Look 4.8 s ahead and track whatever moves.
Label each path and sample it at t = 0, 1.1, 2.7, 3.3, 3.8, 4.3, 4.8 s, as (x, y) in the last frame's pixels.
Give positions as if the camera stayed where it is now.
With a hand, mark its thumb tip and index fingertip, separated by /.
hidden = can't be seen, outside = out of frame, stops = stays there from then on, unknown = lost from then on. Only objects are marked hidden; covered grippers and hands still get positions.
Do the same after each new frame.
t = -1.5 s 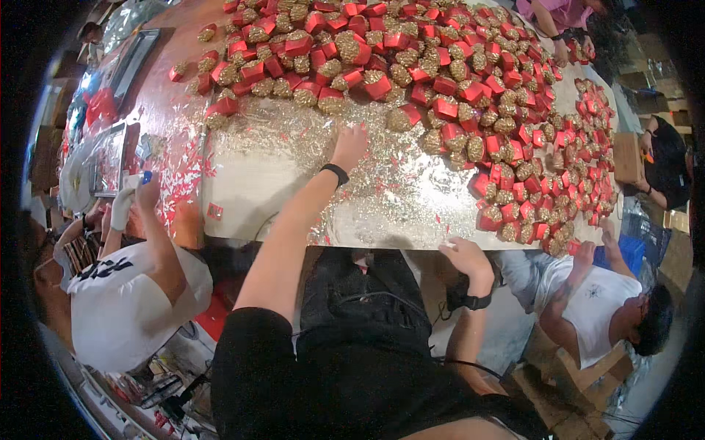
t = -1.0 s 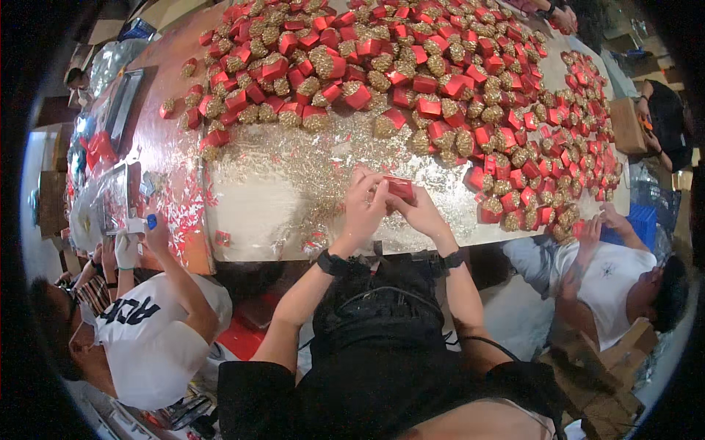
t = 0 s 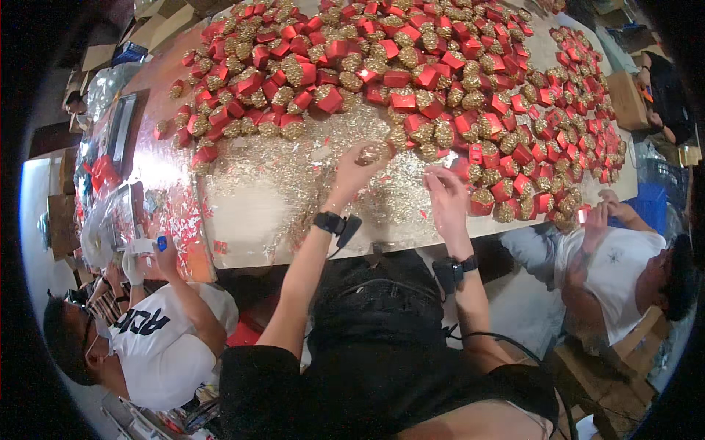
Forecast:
red pot ornament with gold glitter top: (372, 153) (357, 195) (505, 140) hidden hidden hidden hidden
red pot ornament with gold glitter top: (328, 99) (328, 99) (328, 99) (328, 99) (328, 99) (330, 98) (337, 201)
small red paper tag: (436, 168) (373, 164) hidden hidden hidden hidden hidden
small red paper tag: (220, 246) (220, 246) (220, 246) (312, 218) (357, 221) (430, 202) (360, 216)
left hand: (385, 159)/(373, 144) (370, 217)/(345, 181) (265, 211)/(245, 215) (311, 215)/(309, 203) (350, 202)/(345, 178) (346, 109)/(333, 93) (340, 206)/(332, 175)
right hand: (429, 178)/(428, 170) (371, 171)/(368, 163) (511, 153)/(522, 144) (376, 210)/(375, 195) (367, 204)/(361, 193) (444, 192)/(438, 188) (366, 185)/(359, 177)

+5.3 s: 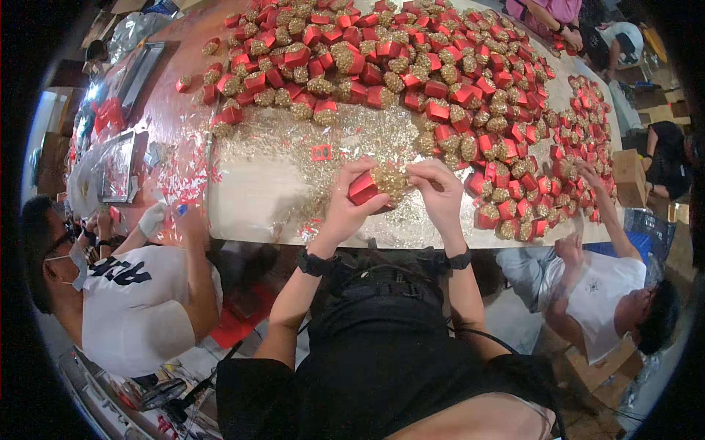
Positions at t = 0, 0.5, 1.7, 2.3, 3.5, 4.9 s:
red pot ornament with gold glitter top: (302, 106) (302, 106) (302, 106) (303, 107) (396, 180) hidden
small red paper tag: (321, 152) (321, 152) (384, 181) (436, 190) (440, 177) hidden
small red paper tag: hidden hidden (336, 163) (336, 163) (336, 163) (413, 195)
left hand: (385, 200)/(373, 165) (395, 204)/(389, 172) (385, 185)/(388, 177) (336, 117)/(319, 103) (407, 167)/(389, 166) (407, 209)/(415, 176)
right hand: (412, 179)/(407, 170) (422, 189)/(417, 181) (379, 195)/(375, 180) (422, 201)/(409, 204) (425, 187)/(425, 181) (408, 200)/(398, 192)

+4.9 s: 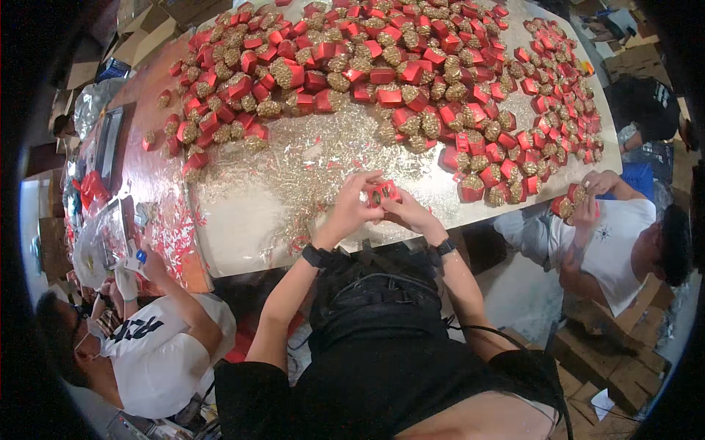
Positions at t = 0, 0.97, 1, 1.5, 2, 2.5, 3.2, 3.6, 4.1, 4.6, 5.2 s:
red pot ornament with gold glitter top: (388, 131) (393, 129) (393, 134) (344, 195) (342, 213) (420, 135) hidden hidden hidden hidden hidden
small red paper tag: (382, 191) (458, 159) (457, 157) (379, 169) (373, 179) hidden hidden hidden hidden hidden hidden
left hand: (381, 206)/(379, 172) (400, 141)/(386, 129) (396, 146)/(380, 137) (364, 199)/(338, 180) (364, 215)/(342, 199) (354, 210)/(332, 174) (414, 217)/(411, 213) (435, 217)/(431, 212) (420, 216)/(415, 211) (294, 211)/(291, 212) (276, 246)/(273, 244)
right hand: (379, 197)/(370, 190) (446, 170)/(444, 163) (442, 168)/(441, 161) (378, 178)/(374, 170) (383, 188)/(375, 185) (459, 149)/(459, 141) (436, 224)/(439, 218) (440, 218)/(442, 210) (436, 217)/(438, 210) (463, 218)/(462, 211) (613, 158)/(616, 148)

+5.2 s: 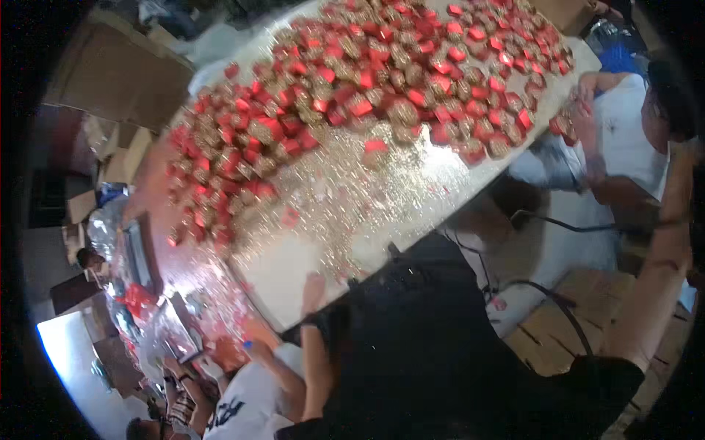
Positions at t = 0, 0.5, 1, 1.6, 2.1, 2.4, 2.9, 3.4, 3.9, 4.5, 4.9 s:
red pot ornament with gold glitter top: (374, 152) (373, 152) (356, 170) (356, 170) (366, 170) (355, 195) (356, 201) (354, 204) (352, 200) hidden hidden
small red paper tag: (290, 217) (290, 217) (309, 222) (383, 216) (422, 184) (389, 176) (373, 167) (365, 172) (370, 164) hidden hidden
left hand: (323, 277)/(320, 276) (296, 249)/(279, 241) (318, 222)/(303, 220) (359, 193)/(342, 190) (380, 164)/(363, 160) (337, 180)/(352, 175) (327, 202)/(345, 187) (330, 202)/(344, 190) (329, 197)/(339, 191) (322, 260)/(305, 277) (321, 269)/(333, 287)
right hand: (569, 45)/(567, 35) (388, 164)/(371, 145) (361, 219)/(348, 193) (384, 228)/(381, 239) (423, 183)/(417, 196) (394, 178)/(383, 178) (369, 185)/(365, 181) (371, 180)/(367, 180) (374, 175)/(378, 174) (431, 132)/(432, 128) (431, 228)/(436, 225)

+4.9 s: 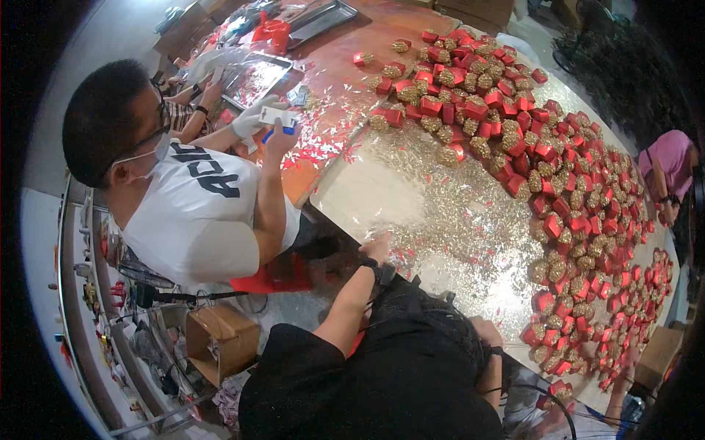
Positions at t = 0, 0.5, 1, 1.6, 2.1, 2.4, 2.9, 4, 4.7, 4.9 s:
red pot ornament with gold glitter top: hidden hidden hidden hidden hidden hidden hidden (532, 189) (515, 194) (526, 224)
small red paper tag: hidden hidden hidden hidden hidden hidden (343, 186) (462, 265) (511, 265) (527, 261)
left hand: (392, 230)/(370, 243) (394, 241)/(388, 244) (396, 251)/(392, 250) (393, 250)/(391, 250) (389, 256)/(386, 256) (390, 260)/(385, 259) (380, 256)/(376, 258) (473, 274)/(479, 258) (502, 211)/(515, 186) (509, 242)/(510, 212)
right hand: (467, 326)/(469, 328) (475, 318)/(476, 325) (478, 316)/(476, 323) (478, 315)/(477, 323) (476, 320)/(474, 327) (475, 320)/(472, 326) (477, 320)/(473, 324) (479, 273)/(476, 256) (522, 265)/(521, 259) (532, 261)/(532, 256)

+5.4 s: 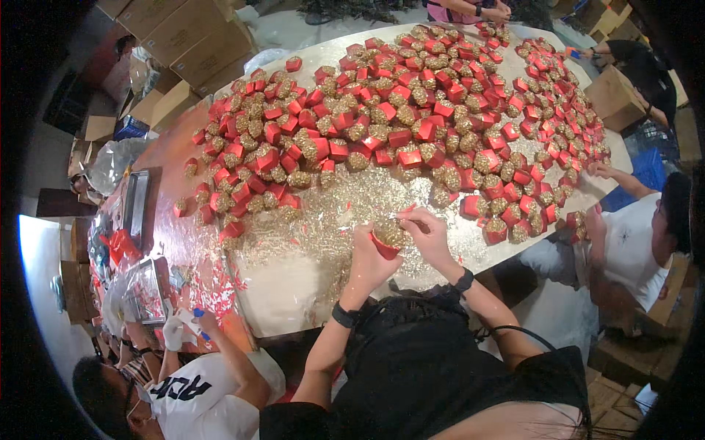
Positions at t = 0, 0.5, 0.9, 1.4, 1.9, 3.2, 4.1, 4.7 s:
red pot ornament with gold glitter top: (387, 239) (397, 256) (396, 258) (420, 225) (436, 202) hidden hidden hidden
small red paper tag: (408, 210) (408, 217) (405, 217) (438, 197) hidden hidden hidden hidden
small red paper tag: hidden hidden hidden hidden hidden (338, 240) (394, 260) (455, 236)
left hand: (400, 254)/(371, 225) (403, 267)/(384, 232) (398, 265)/(383, 234) (401, 267)/(394, 228) (493, 384)/(513, 366) (350, 250)/(334, 229) (397, 261)/(396, 237) (411, 228)/(404, 217)
right hand: (403, 224)/(399, 217) (412, 228)/(407, 229) (409, 228)/(406, 229) (443, 206)/(436, 205) (445, 211)/(452, 202) (408, 229)/(400, 219) (399, 271)/(393, 273) (454, 240)/(447, 234)

